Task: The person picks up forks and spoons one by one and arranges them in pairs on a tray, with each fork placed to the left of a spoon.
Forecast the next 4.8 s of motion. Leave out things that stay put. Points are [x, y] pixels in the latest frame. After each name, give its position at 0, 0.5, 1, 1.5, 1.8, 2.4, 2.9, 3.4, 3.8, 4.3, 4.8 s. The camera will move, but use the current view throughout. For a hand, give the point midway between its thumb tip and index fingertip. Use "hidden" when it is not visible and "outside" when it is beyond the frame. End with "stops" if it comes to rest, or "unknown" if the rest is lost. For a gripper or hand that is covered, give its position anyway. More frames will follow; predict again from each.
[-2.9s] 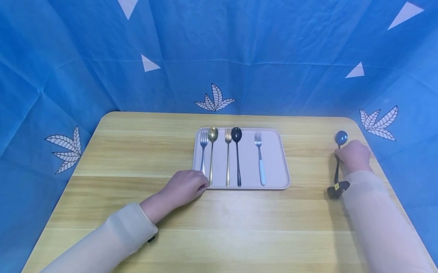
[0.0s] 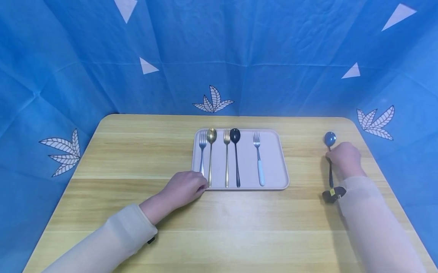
dark blue metal spoon: [331, 159] [328, 155] [322, 152] [316, 150] [312, 148] [302, 146] [295, 145] [286, 146] [281, 148] [274, 151] [270, 155]
right hand: [329, 157] [324, 153] [319, 150] [313, 147] [308, 145] [299, 143] [291, 143] [283, 145] [277, 147] [272, 150] [268, 153]

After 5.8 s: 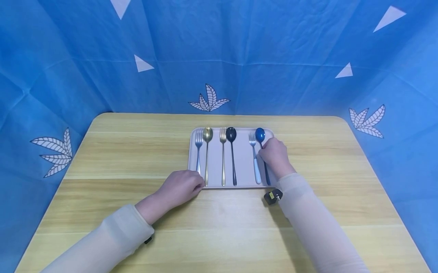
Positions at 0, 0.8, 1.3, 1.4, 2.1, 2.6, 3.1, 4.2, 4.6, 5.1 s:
right hand: [261, 154] [259, 155] [259, 155] [259, 155] [260, 154] [261, 155] [267, 154] [271, 179] [268, 189] [268, 189]

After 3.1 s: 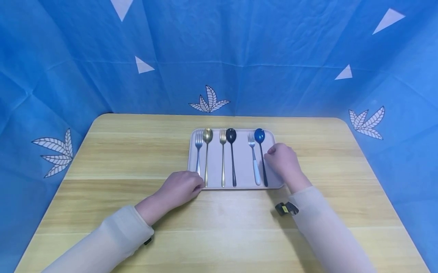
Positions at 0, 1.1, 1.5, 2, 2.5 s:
right hand: [266, 155] [270, 180] [268, 190] [268, 190] unknown

